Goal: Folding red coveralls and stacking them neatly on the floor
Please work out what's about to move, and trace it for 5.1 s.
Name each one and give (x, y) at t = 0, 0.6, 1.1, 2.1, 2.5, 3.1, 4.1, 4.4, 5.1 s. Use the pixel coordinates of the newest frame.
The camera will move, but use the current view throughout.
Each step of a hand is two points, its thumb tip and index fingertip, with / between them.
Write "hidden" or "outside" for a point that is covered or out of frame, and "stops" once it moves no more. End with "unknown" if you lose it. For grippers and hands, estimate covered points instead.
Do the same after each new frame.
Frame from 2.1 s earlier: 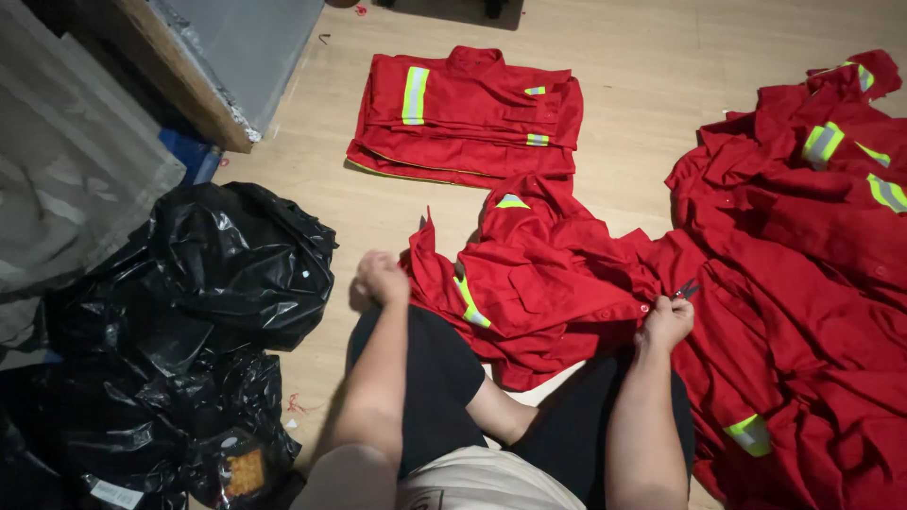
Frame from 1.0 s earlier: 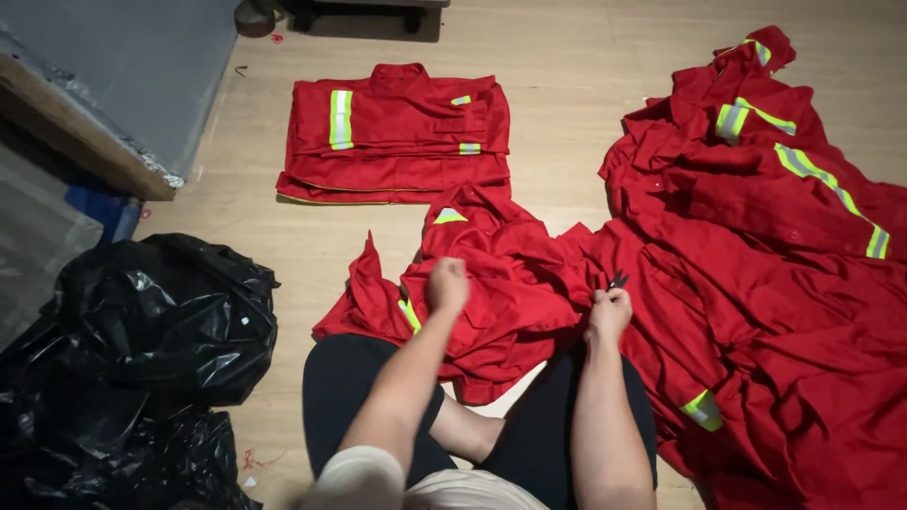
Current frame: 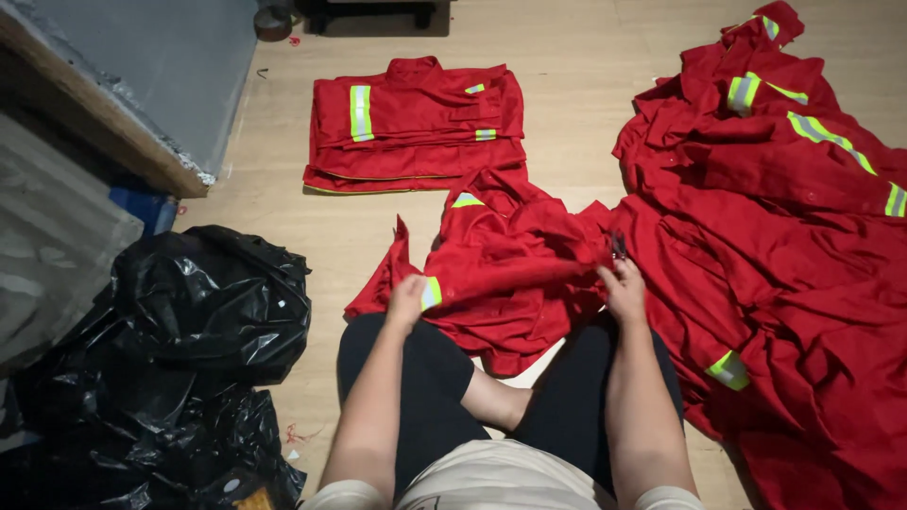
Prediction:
red coverall jacket with reflective stripes and white logo: (496, 276) (500, 273) (498, 274) (492, 277) (488, 276) (488, 278) (480, 274) stops
small black thread snips: (618, 246) (628, 259) (619, 257) hidden hidden hidden (603, 288) stops
left hand: (423, 278)/(428, 279) (463, 326)/(451, 283) (440, 294)/(434, 306) (453, 294)/(439, 276) (453, 300)/(433, 271) (431, 289)/(427, 287) (483, 348)/(490, 337) (462, 316)/(461, 319) (439, 305)/(448, 297)
right hand: (597, 266)/(600, 259) (613, 268)/(612, 276) (604, 267)/(610, 278) (600, 273)/(613, 257) (554, 270)/(572, 241) (618, 262)/(617, 255) (505, 332)/(502, 320) (543, 281)/(542, 265) (502, 305)/(503, 301)

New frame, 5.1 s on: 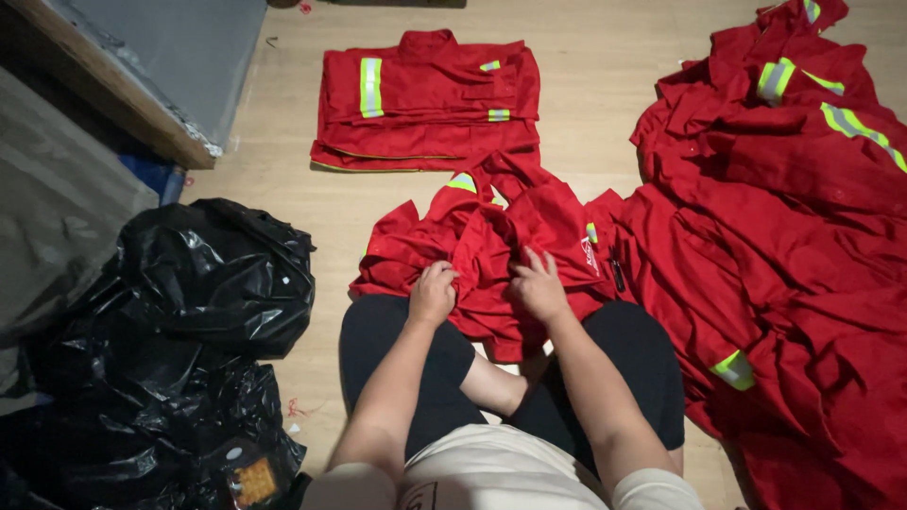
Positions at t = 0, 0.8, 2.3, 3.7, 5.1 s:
left hand: (449, 284)/(458, 277) (499, 289)/(491, 289) (499, 267)/(505, 268) (491, 250)/(485, 242) (439, 273)/(433, 271)
right hand: (512, 288)/(514, 284) (592, 256)/(589, 263) (544, 257)/(508, 274) (546, 299)/(546, 299) (527, 273)/(530, 272)

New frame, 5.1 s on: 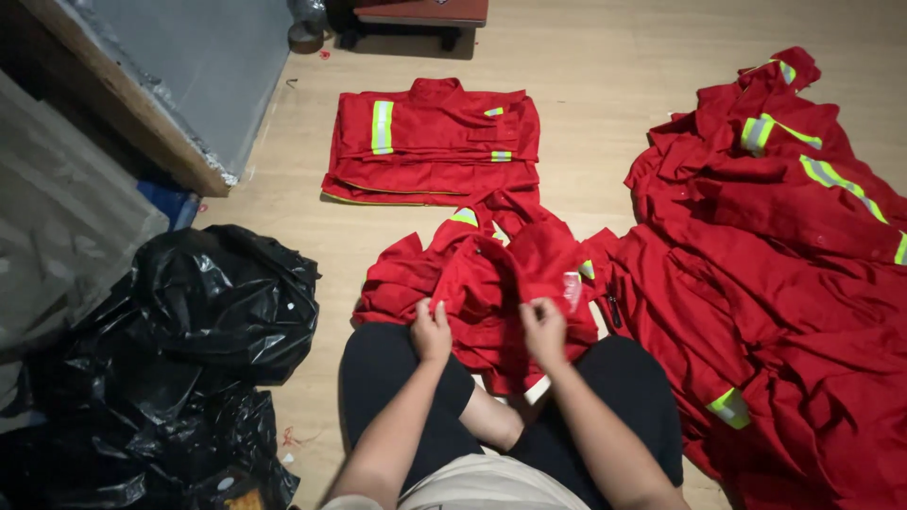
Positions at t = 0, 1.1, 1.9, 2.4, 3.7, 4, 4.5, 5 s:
left hand: (439, 302)/(433, 301) (470, 327)/(468, 303) (483, 358)/(481, 344) (476, 332)/(471, 334) (481, 320)/(478, 320) (481, 320)/(475, 320) (476, 328)/(475, 323) (473, 327)/(469, 323)
right hand: (524, 305)/(527, 304) (487, 332)/(485, 326) (483, 346)/(493, 344) (501, 329)/(511, 329) (488, 319)/(486, 317) (488, 320)/(488, 318) (481, 331)/(482, 332) (473, 332)/(478, 334)

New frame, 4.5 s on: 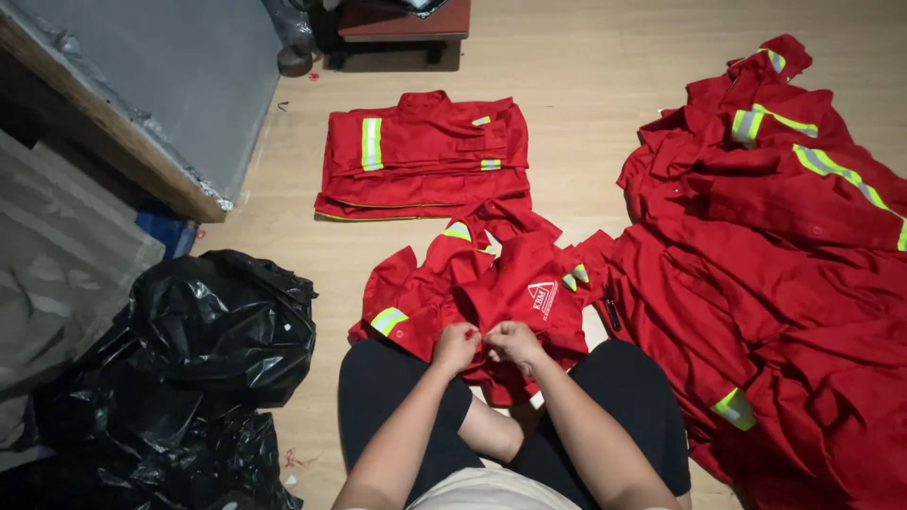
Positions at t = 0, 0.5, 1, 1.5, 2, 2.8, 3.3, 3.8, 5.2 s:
red coverall jacket with reflective stripes and white logo: (479, 295) (478, 295) (478, 293) (485, 294) (483, 296) (480, 306) (479, 305) (494, 307) (500, 317)
left hand: (479, 334)/(478, 330) (477, 333)/(473, 330) (472, 336)/(466, 329) (481, 338)/(480, 328) (447, 320)/(470, 319) (521, 405)/(518, 408) (449, 332)/(458, 306) (492, 320)/(493, 326) (441, 321)/(446, 309)
right hand: (485, 337)/(486, 338) (476, 339)/(482, 341) (480, 339)/(480, 343) (484, 339)/(486, 342) (491, 330)/(491, 330) (532, 303)/(519, 294) (531, 311)/(521, 308) (605, 310)/(601, 300) (620, 357)/(622, 343)

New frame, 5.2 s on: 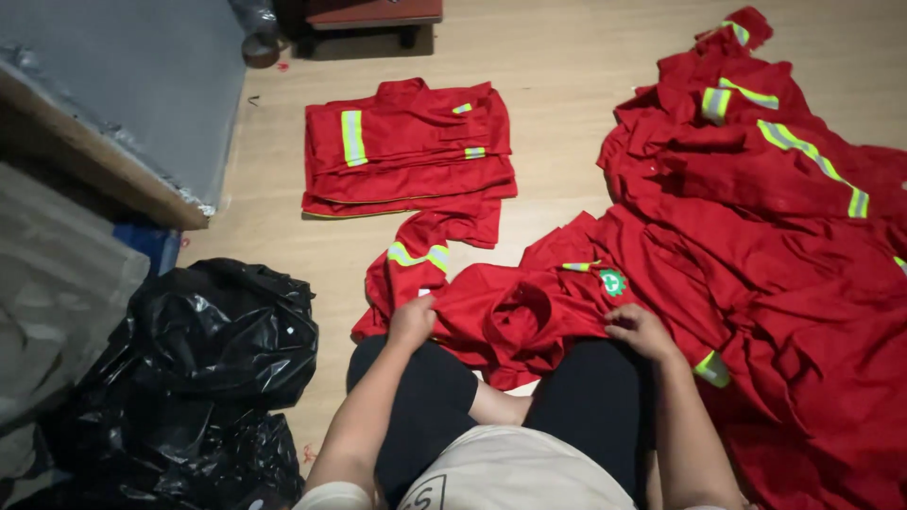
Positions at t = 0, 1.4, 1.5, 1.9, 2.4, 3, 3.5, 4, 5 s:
red coverall jacket with reflective stripes and white logo: (489, 302) (467, 251) (468, 261) (474, 248) (511, 298) (462, 266) (454, 275) stops
left hand: (432, 310)/(435, 297) (337, 238)/(348, 224) (343, 264)/(352, 249) (339, 253)/(337, 242) (275, 313)/(257, 311) (380, 191)/(325, 143) (414, 321)/(420, 326) (433, 301)/(433, 300) (470, 348)/(467, 355)
right hand: (603, 330)/(604, 317) (593, 226)/(589, 211) (596, 236)/(592, 223) (592, 255)/(593, 240) (617, 236)/(621, 217) (564, 158)/(605, 121) (537, 319)/(533, 315) (509, 315)/(507, 308) (480, 343)/(478, 339)

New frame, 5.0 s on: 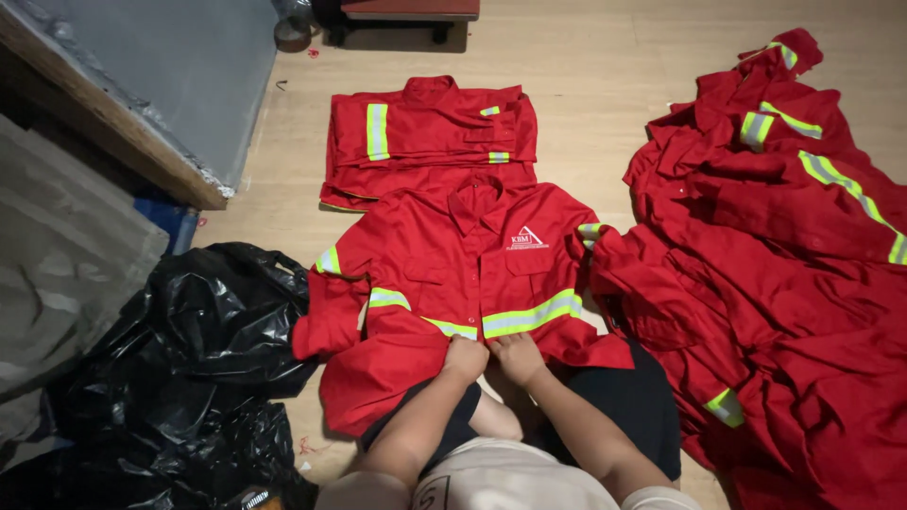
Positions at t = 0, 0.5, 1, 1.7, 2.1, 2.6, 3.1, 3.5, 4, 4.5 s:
red coverall jacket with reflective stripes and white logo: (468, 283) (468, 287) (468, 354) (464, 352) (456, 328) (460, 332) (445, 333) (445, 333) (446, 334) (445, 340)
left hand: (480, 352)/(477, 358) (475, 342)/(474, 344) (475, 424)/(471, 426) (412, 327)/(405, 326) (397, 288)/(395, 286) (505, 380)/(494, 366) (495, 410)/(492, 409) (475, 393)/(480, 387) (479, 403)/(478, 399) (496, 406)/(494, 405)
right hand: (493, 349)/(490, 344) (514, 349)/(498, 342) (518, 462)/(512, 460) (503, 323)/(505, 308) (532, 292)/(553, 270) (510, 371)/(510, 370) (503, 279)/(499, 265) (511, 239)/(523, 248) (473, 326)/(477, 316) (490, 338)/(509, 331)

